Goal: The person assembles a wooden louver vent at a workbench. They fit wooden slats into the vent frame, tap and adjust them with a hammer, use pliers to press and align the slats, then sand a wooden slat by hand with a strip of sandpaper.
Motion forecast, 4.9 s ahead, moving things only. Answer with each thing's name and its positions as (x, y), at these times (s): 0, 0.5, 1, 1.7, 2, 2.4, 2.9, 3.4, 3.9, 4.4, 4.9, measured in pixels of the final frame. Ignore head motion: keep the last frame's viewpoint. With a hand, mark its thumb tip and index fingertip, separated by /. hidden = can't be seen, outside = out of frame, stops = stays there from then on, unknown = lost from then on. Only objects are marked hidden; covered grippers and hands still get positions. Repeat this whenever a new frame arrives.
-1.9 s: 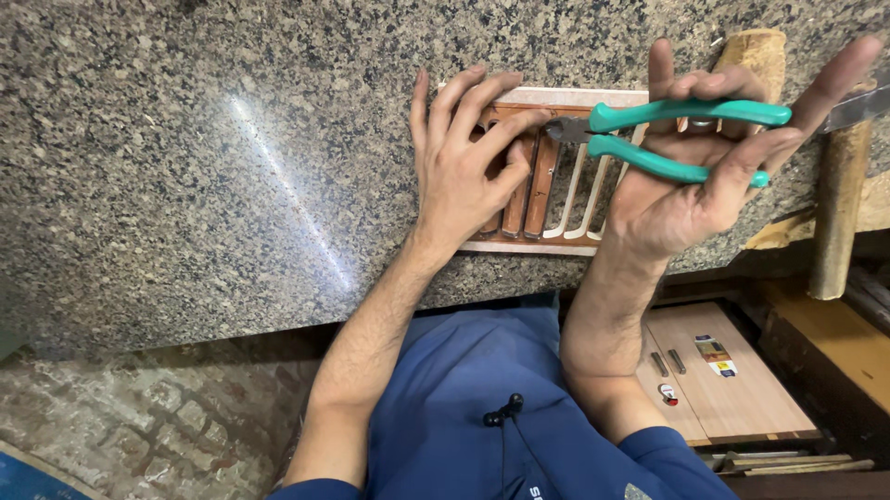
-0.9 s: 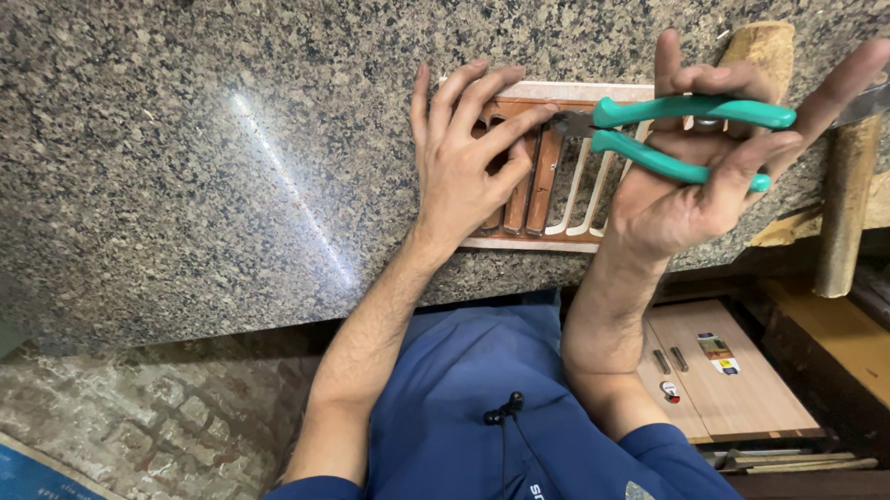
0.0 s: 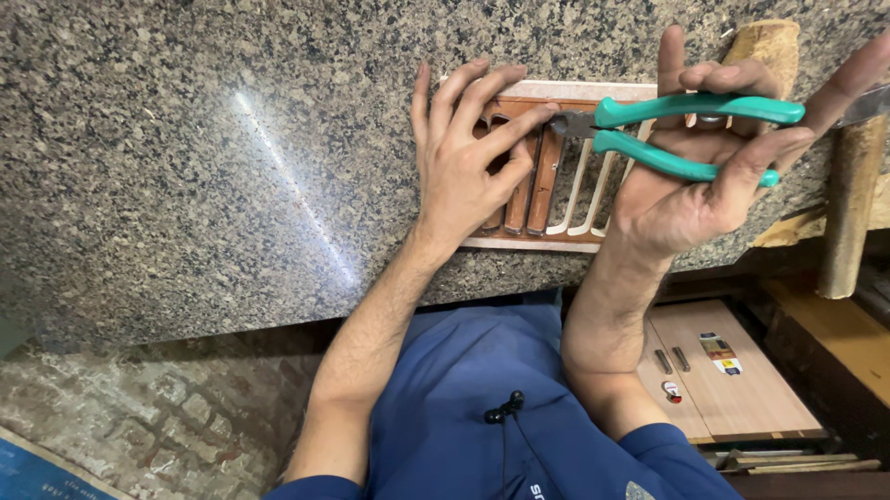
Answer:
green-handled pliers: (659, 129) (659, 133) (665, 122) (761, 117) outside stops
wooden louver vent frame: (545, 167) (545, 167) (545, 167) (545, 167) (545, 167) (545, 167) (562, 150) (556, 133) (575, 224) (551, 165) (480, 111)
rough pale wooden mallet block: (762, 67) (762, 67) (762, 67) (762, 67) (762, 67) (738, 75) (762, 66) (741, 47) (727, 39) (747, 46) (772, 70)
left hand: (517, 143)/(547, 111) (518, 142)/(549, 112) (516, 143)/(547, 111) (520, 138)/(548, 111) (527, 128)/(538, 64) (530, 117)/(538, 52) (603, 243)/(600, 204) (655, 176)/(626, 120) (448, 353)/(466, 236) (545, 275)/(517, 202) (498, 169)/(487, 123)
right hand: (798, 150)/(847, 83) (802, 156)/(848, 86) (836, 151)/(887, 61) outside outside (710, 141)/(795, 89) (765, 128)/(793, 92) (759, 110)/(776, 76) (746, 105)/(761, 71) (748, 110)/(780, 72) (756, 118)/(796, 89)

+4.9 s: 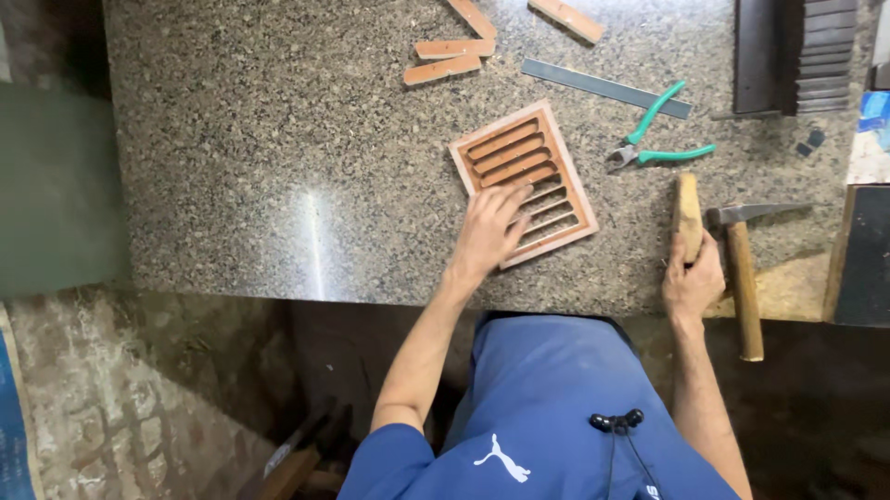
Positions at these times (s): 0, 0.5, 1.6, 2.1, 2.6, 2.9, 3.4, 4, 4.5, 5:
orange wooden slat: (442, 69) (442, 71) (493, 123) (530, 181) (532, 195) (478, 149) (448, 111) stops
orange wooden slat: (471, 15) (471, 15) (471, 15) (471, 15) (471, 15) (471, 15) (471, 15) (431, 27) (416, 128) (497, 180)
left hand: (526, 220)/(526, 189) (447, 98)/(438, 69) (483, 136)/(487, 114) (524, 202)/(514, 170) (524, 215)/(507, 183) (476, 163)/(455, 134) (472, 45)/(465, 8) (454, 33)/(438, 13) (418, 138)/(409, 117) (500, 195)/(488, 176)
right hand: (676, 231)/(698, 224) (684, 230)/(703, 226) (682, 231)/(698, 230) (683, 241)/(696, 234) (685, 242)/(698, 232) (683, 237)/(698, 227) (689, 230)/(696, 227) (696, 229)/(700, 230) (696, 224)/(698, 226) (701, 230)/(703, 231)

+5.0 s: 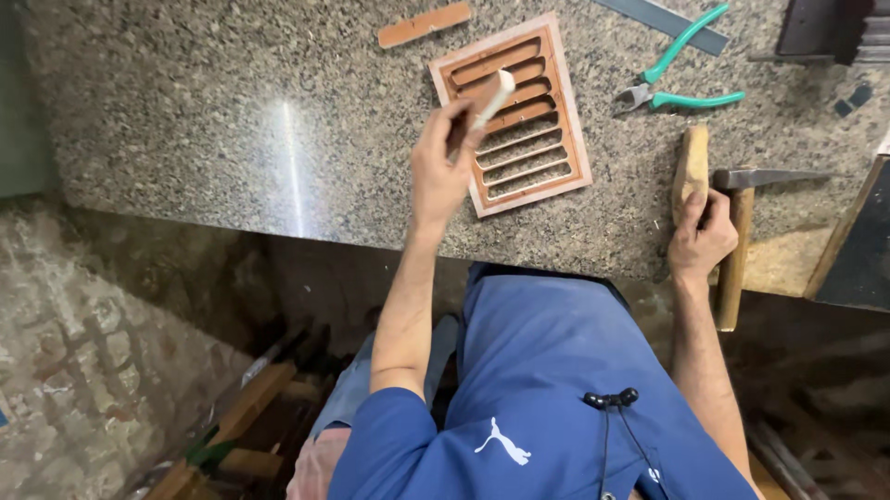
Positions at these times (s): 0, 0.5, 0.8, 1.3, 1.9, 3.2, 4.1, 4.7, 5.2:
rough pale wooden mallet block: (691, 175) (696, 182) (698, 183) (695, 182) (696, 183) (662, 168) stops
orange wooden slat: (483, 107) (516, 131) (497, 109) (520, 129) (526, 117) (520, 124) (528, 118) (539, 113) (538, 108)
left hand: (479, 130)/(468, 104) (504, 148)/(505, 127) (507, 132)/(498, 109) (509, 133)/(525, 115) (525, 133)/(525, 104) (516, 140)/(524, 110) (530, 139)/(532, 107) (478, 129)/(473, 117) (502, 114)/(498, 100)
right hand: (698, 188)/(700, 188) (705, 198)/(705, 197) (705, 202)/(706, 200) (702, 203)/(704, 200) (702, 204)/(703, 203) (559, 185)/(563, 144) (563, 136)/(556, 100) (585, 105)/(570, 94) (583, 105)/(567, 90)

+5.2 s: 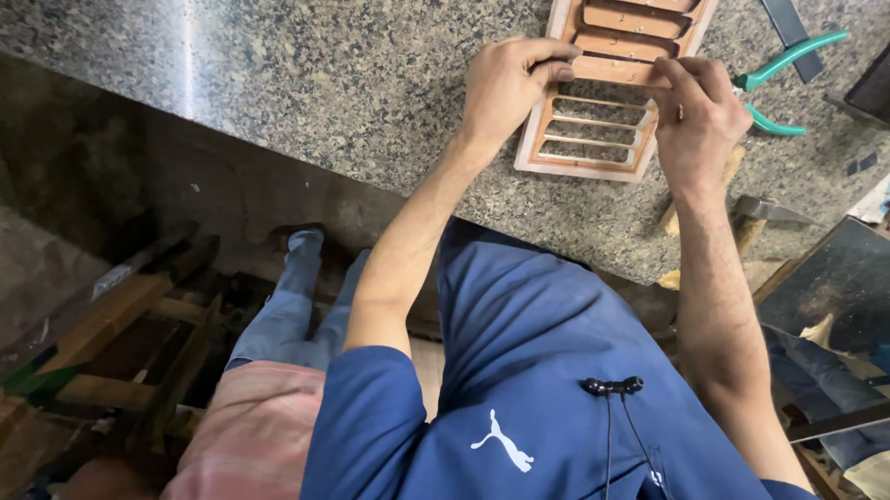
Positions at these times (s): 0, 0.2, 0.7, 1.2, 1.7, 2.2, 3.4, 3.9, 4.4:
orange wooden slat: (616, 71) (620, 70) (617, 64) (685, 90) (596, 162) (577, 117) (597, 107) (609, 68) (604, 64)
left hand: (579, 64)/(579, 44) (581, 57)/(579, 36) (579, 52)/(575, 38) (528, 33)/(539, 20) (529, 57)/(536, 47) (551, 136)/(553, 104) (573, 110)/(574, 81) (574, 41)/(558, 22) (559, 37)/(555, 20)
right hand: (664, 87)/(662, 63) (663, 82)/(664, 59) (664, 86)/(664, 63) (681, 124)/(703, 102) (634, 174)/(646, 155) (621, 129)/(635, 98) (634, 128)/(647, 112) (655, 83)/(659, 77) (658, 76)/(663, 70)

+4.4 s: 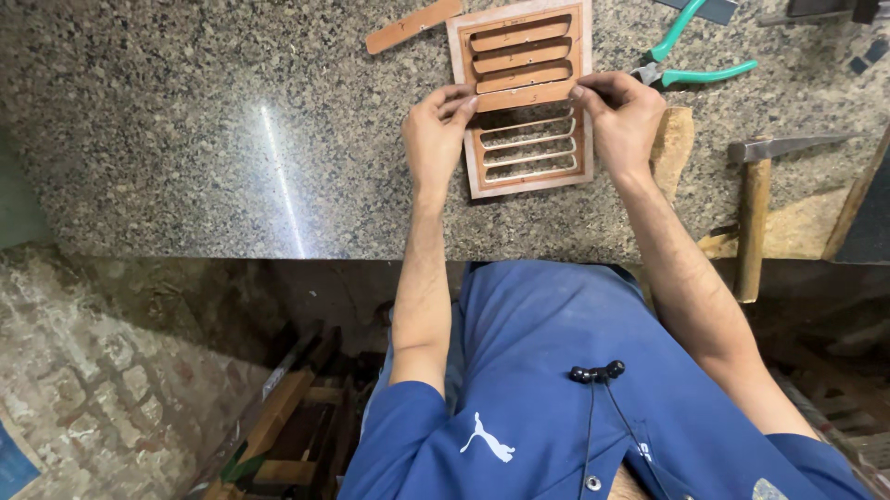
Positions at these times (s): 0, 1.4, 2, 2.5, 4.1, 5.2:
hammer with wooden handle: (755, 207) (806, 151) (794, 152) stops
orange wooden slat: (524, 96) (674, 216) (794, 255) (864, 213) outside outside
left hand: (476, 96)/(469, 84) (622, 195)/(620, 181) (748, 232)/(735, 215) (684, 148)/(671, 128) (842, 179)/(884, 139) (847, 174)/outside
right hand: (576, 82)/(580, 75) (779, 159)/(805, 136) (773, 260)/(790, 238) (846, 224)/(868, 210) outside outside

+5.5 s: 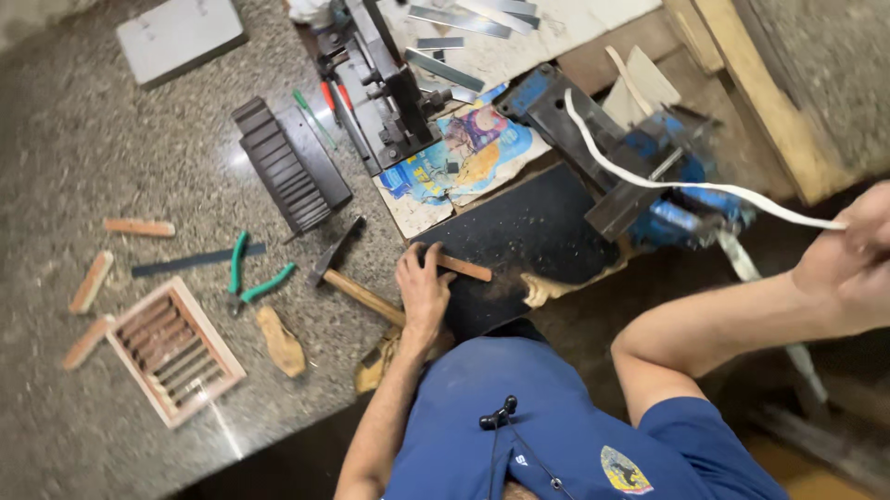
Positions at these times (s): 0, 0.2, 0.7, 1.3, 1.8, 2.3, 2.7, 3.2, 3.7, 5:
orange wooden slat: (462, 267) (460, 272) (432, 297) (465, 271) (451, 264) (451, 264) (460, 267) (502, 276) (551, 344) (550, 347)
long white sandpaper strip: (660, 127) (575, 242) (474, 318) (583, 323) (580, 326) (606, 395) (645, 337) (585, 333) (586, 341) (568, 365)
left hand: (451, 277)/(438, 245) (457, 286)/(451, 260) (495, 379)/(508, 335) (474, 275)/(473, 252) (528, 226)/(535, 215) (581, 321)/(611, 312) (464, 279)/(467, 252) (496, 295)/(496, 265) (543, 351)/(565, 310) (551, 355)/(564, 330)

